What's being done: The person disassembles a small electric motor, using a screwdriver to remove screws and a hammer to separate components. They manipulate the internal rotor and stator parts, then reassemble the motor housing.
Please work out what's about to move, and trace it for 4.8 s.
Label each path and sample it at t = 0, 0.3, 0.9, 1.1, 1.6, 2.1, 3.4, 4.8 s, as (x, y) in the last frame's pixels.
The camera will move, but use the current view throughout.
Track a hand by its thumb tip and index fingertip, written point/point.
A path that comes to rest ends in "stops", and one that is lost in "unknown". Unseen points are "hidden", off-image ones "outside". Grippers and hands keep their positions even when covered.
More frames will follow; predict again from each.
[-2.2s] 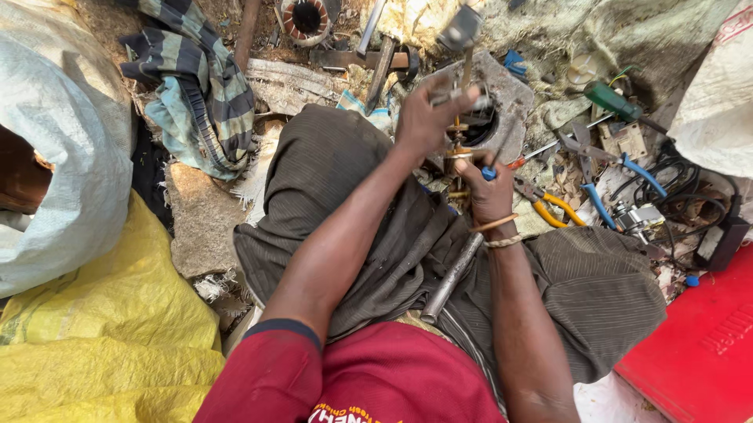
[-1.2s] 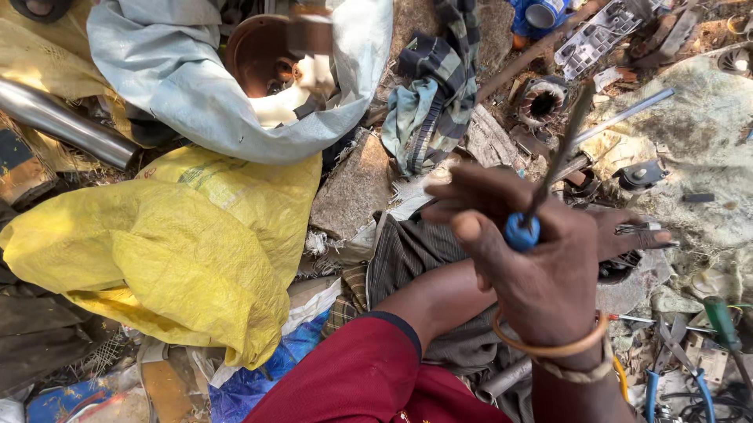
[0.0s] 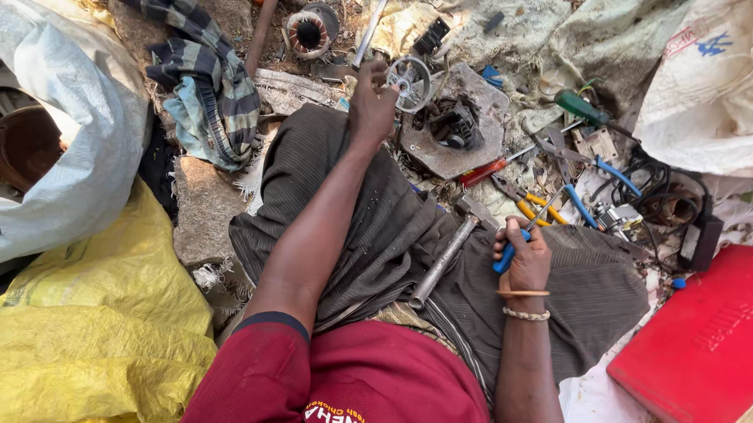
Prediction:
blue-handled screwdriver: (516, 240) (503, 241) (494, 233) (495, 232) (494, 232) (493, 229) hidden hidden
round silver motor end bracket: (408, 83) (406, 88) (411, 105) (411, 106) (412, 106) (414, 105) (407, 106) (407, 106)
left hand: (400, 83)/(389, 66) (402, 83)/(412, 90) (413, 104)/(415, 102) (416, 113)/(411, 106) (412, 115)/(417, 108) (421, 109)/(417, 105) unknown
right hand: (512, 223)/(511, 221) (492, 227)/(492, 225) (478, 224)/(478, 222) stops

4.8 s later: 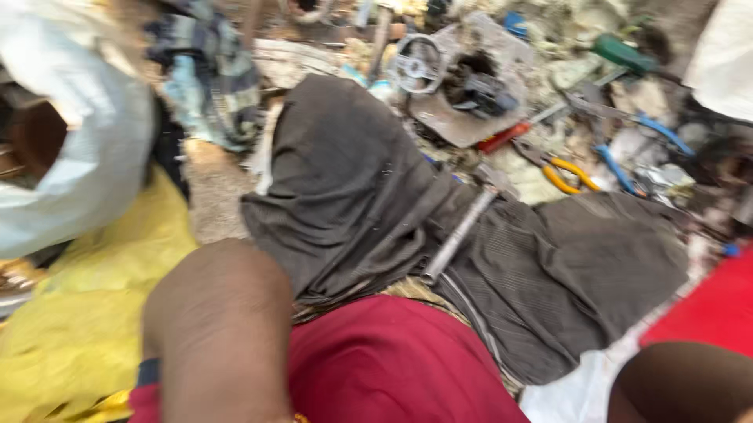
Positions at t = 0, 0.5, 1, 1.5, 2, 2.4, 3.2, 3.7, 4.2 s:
blue-handled screwdriver: hidden outside (605, 170) (576, 162) (642, 163) (543, 134) stops
round silver motor end bracket: (415, 63) (415, 63) (409, 67) (410, 67) (414, 71) (405, 76) (405, 74) (421, 73) (437, 90)
small black motor fitting: outside outside outside outside outside outside outside outside (420, 8)
small steel wrench: hidden hidden hidden hidden hidden hidden hidden (585, 162) (471, 129)
left hand: (137, 239)/(135, 221) (438, 104)/(439, 104) (407, 112)/(407, 117) (12, 102)/(11, 104) (411, 112)/(430, 37) (407, 109)/(414, 41) (419, 108)/(417, 40) (430, 105)/(429, 35) (450, 112)/(427, 80)

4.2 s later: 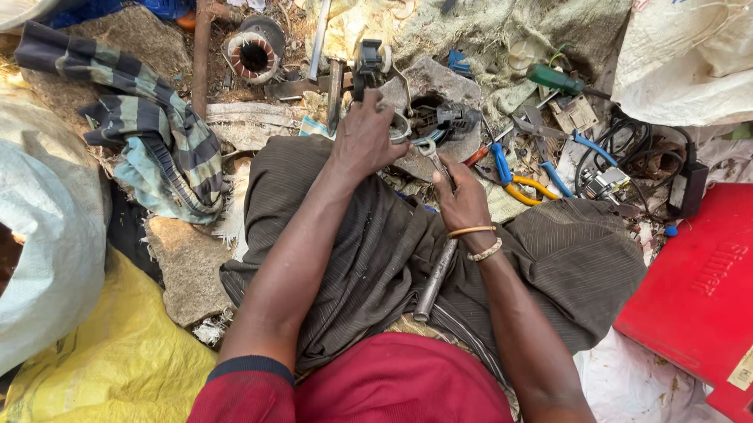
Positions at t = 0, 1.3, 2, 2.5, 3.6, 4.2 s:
round silver motor end bracket: (395, 127) (391, 124) (396, 124) (398, 120) (412, 116) (411, 127)
small black motor fitting: (369, 59) (362, 69) (358, 73) (355, 79) (365, 76) (363, 78)
dark grey motor frame piece: (451, 119) (443, 103) (432, 95) (430, 78) (449, 79) (459, 88)
small steel wrench: (434, 160) (417, 130) (414, 126) (423, 123) hidden (429, 124)
left hand: (411, 147)/(384, 118) (380, 141)/(405, 103) (392, 145)/(395, 101) (386, 151)/(392, 95) (383, 128)/(403, 100) (388, 136)/(400, 103)
right hand: (434, 172)/(440, 153) (421, 153)/(430, 146) (418, 144)/(424, 145) (426, 132)/(428, 128) (440, 124)/(452, 126) (432, 133)/(440, 143)

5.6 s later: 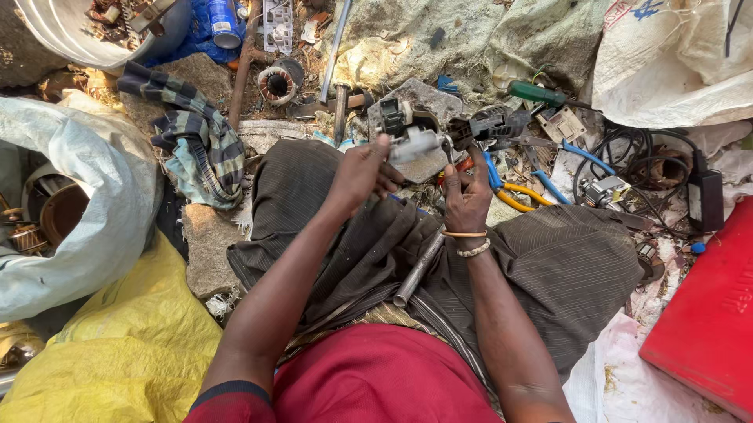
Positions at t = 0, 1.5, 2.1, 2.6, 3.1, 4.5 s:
round silver motor end bracket: (414, 146) (403, 131) (405, 151) (403, 159) (399, 161) (380, 157)
small black motor fitting: (393, 115) hidden (377, 127) (377, 126) (386, 126) hidden
dark grey motor frame piece: (492, 126) (488, 130) (458, 155) (455, 160) (459, 154) (471, 161)
small steel wrench: (449, 155) (446, 154) (438, 175) (432, 169) (438, 164) hidden
left hand: (394, 151)/(391, 145) (385, 146)/(376, 145) (400, 167)/(393, 128) (412, 181)/(389, 139) (405, 169)/(377, 121) (374, 161)/(380, 157)
right hand: (447, 167)/(472, 147) (445, 167)/(461, 144) (438, 182)/(441, 179) (428, 175)/(453, 165) (434, 172)/(462, 156) (455, 151)/(475, 142)

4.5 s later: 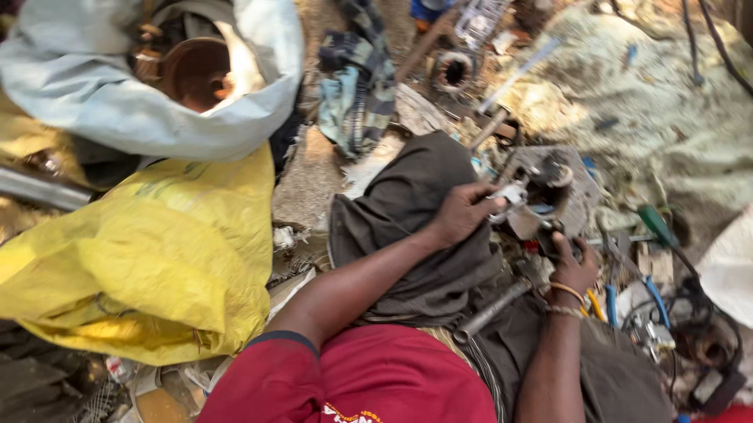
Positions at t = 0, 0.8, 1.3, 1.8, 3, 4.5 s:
round silver motor end bracket: (507, 200) (527, 190) (520, 235) hidden hidden hidden
dark grey motor frame piece: (553, 241) (271, 68) (190, 91) (190, 91) hidden hidden
small steel wrench: hidden (309, 49) (481, 203) (559, 272) hidden hidden
left hand: (503, 201)/(504, 198) (517, 207)/(520, 204) (516, 233)/(520, 225) outside (472, 240)/(469, 225) (565, 224)/(566, 192)
right hand: (559, 230)/(575, 231) (253, 59)/(285, 19) (624, 311)/(637, 284) (553, 282)/(551, 275) (626, 336)/(636, 338) (628, 368)/(633, 366)

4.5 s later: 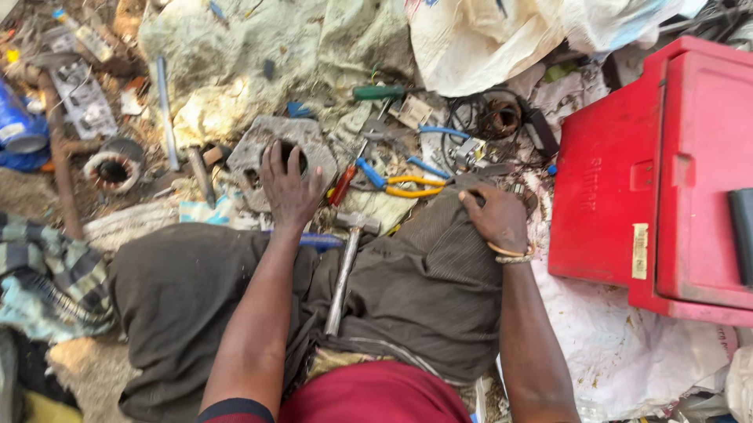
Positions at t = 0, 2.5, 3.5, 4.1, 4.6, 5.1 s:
teal appliance housing with black base: hidden hidden (401, 131) (368, 150) (298, 46) (226, 93)
left hand: (320, 164)/(296, 144) (319, 199)/(301, 197) (251, 200)/(245, 191) (246, 211)/(246, 205) (218, 219)/(219, 212) (209, 186)/(198, 182)

